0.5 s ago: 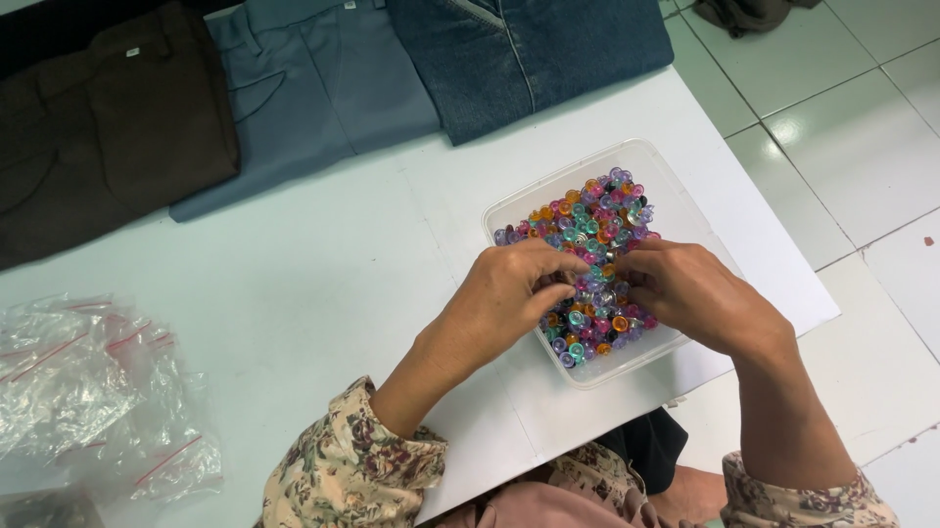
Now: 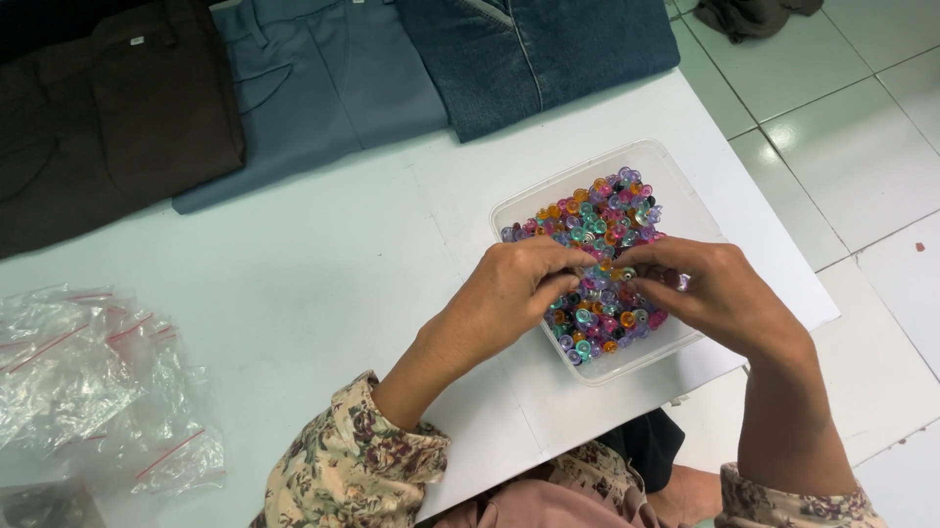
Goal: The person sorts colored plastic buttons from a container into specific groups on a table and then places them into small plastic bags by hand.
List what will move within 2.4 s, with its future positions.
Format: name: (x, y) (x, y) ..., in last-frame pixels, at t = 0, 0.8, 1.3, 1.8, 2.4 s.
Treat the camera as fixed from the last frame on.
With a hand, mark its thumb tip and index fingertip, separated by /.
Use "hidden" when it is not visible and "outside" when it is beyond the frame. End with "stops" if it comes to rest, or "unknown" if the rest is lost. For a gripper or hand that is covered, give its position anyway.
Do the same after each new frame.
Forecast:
small bunch of translucent purple buttons: (674, 279) (657, 310) (614, 319) (594, 316) (568, 312)
left hand: (573, 281)/(595, 257) (560, 316)/(579, 300) (547, 316)/(569, 305) (373, 312)/(386, 299) (435, 267)/(449, 245)
right hand: (631, 286)/(616, 265) (632, 327)/(625, 310) (627, 325)/(597, 302) (428, 320)/(414, 306) (532, 293)/(513, 277)

